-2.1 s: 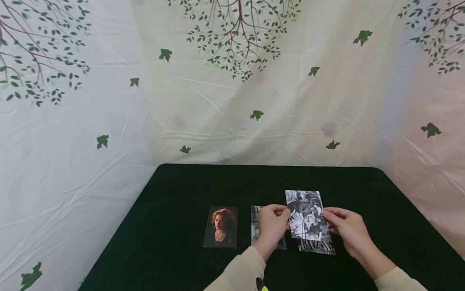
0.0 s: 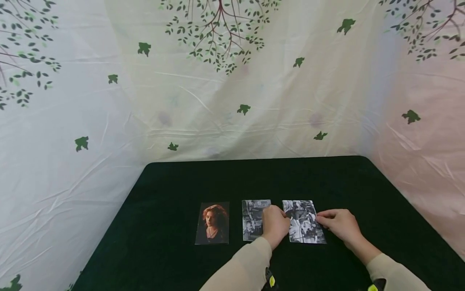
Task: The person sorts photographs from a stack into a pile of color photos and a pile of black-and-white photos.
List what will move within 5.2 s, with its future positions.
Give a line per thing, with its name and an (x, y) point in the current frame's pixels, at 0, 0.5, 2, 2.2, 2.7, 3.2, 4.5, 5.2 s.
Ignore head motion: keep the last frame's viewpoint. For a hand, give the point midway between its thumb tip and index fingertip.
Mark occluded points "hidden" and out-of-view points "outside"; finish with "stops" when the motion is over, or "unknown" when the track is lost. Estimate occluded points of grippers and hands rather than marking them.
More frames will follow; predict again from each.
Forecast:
left hand: (289, 219) (289, 218) (242, 202) (240, 205) (245, 214) (249, 220) (247, 220) (242, 216)
right hand: (317, 218) (317, 217) (301, 203) (279, 207) (270, 215) stops

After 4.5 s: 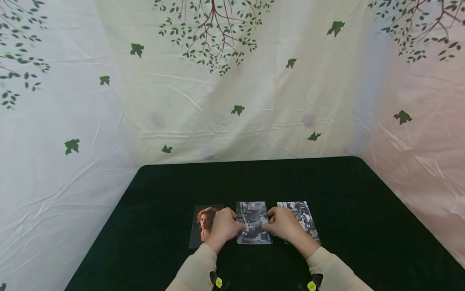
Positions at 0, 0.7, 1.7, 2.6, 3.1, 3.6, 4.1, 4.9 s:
gray black-and-white scene photo: (254, 222) (249, 221) (252, 210) (255, 209) (256, 208) (275, 204) (299, 210) (298, 220)
left hand: (242, 222) (236, 218) (236, 206) (238, 205) (239, 205) (258, 199) (284, 207) (285, 219)
right hand: (265, 220) (265, 217) (268, 203) (271, 201) (272, 200) (292, 199) (315, 203) (312, 216)

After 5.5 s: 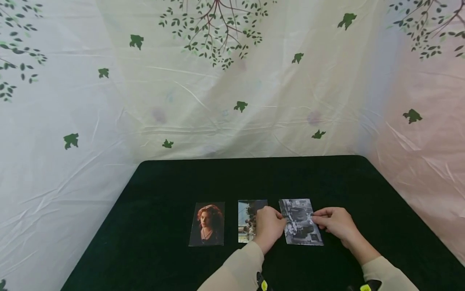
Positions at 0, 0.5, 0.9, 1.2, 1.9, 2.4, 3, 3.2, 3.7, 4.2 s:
left hand: (285, 219) (286, 221) (286, 221) (285, 221) (247, 209) (237, 215) (242, 225) stops
right hand: (313, 217) (313, 218) (314, 219) (313, 219) (313, 211) (271, 213) (267, 219) stops

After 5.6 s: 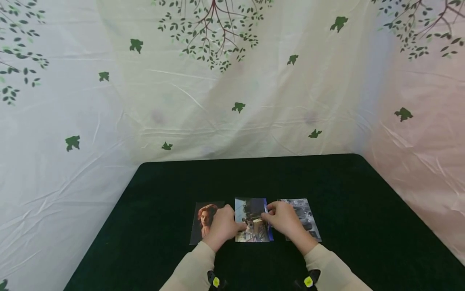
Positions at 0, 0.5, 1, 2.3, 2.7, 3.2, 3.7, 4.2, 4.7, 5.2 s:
color outdoor photo with trees and sky: (252, 220) (253, 218) (251, 208) (223, 207) (207, 217) (209, 222) stops
left hand: (241, 220) (240, 215) (237, 204) (206, 204) (192, 212) (194, 218) stops
right hand: (265, 211) (266, 211) (266, 202) (238, 200) (221, 211) (223, 215) stops

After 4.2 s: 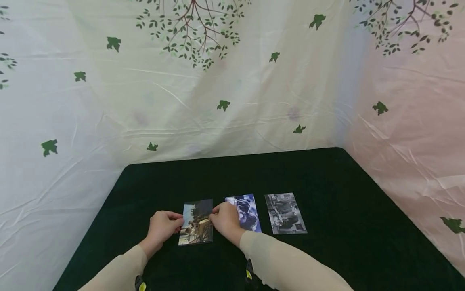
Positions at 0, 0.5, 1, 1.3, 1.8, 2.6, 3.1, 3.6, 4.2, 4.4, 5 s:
blue-toned color photo: (246, 213) (246, 213) (246, 213) (246, 213) (246, 213) (238, 214) stops
left hand: (184, 219) (185, 219) (184, 219) (182, 214) (217, 211) (230, 216) stops
right hand: (212, 214) (212, 214) (212, 214) (220, 203) (257, 198) (254, 205) stops

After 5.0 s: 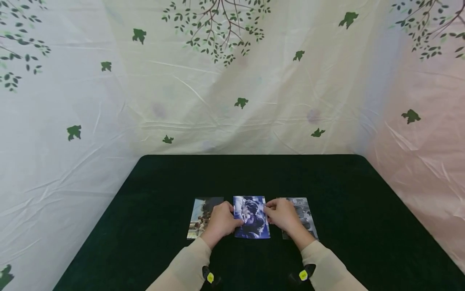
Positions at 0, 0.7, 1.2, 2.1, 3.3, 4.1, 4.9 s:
blue-toned color photo: (251, 217) (251, 214) (251, 211) (249, 201) (208, 211) (203, 216) (204, 219)
left hand: (239, 216) (237, 208) (236, 204) (231, 196) (194, 204) (191, 210) (193, 214)
right hand: (266, 207) (266, 205) (265, 201) (263, 197) (227, 204) (219, 211) (220, 215)

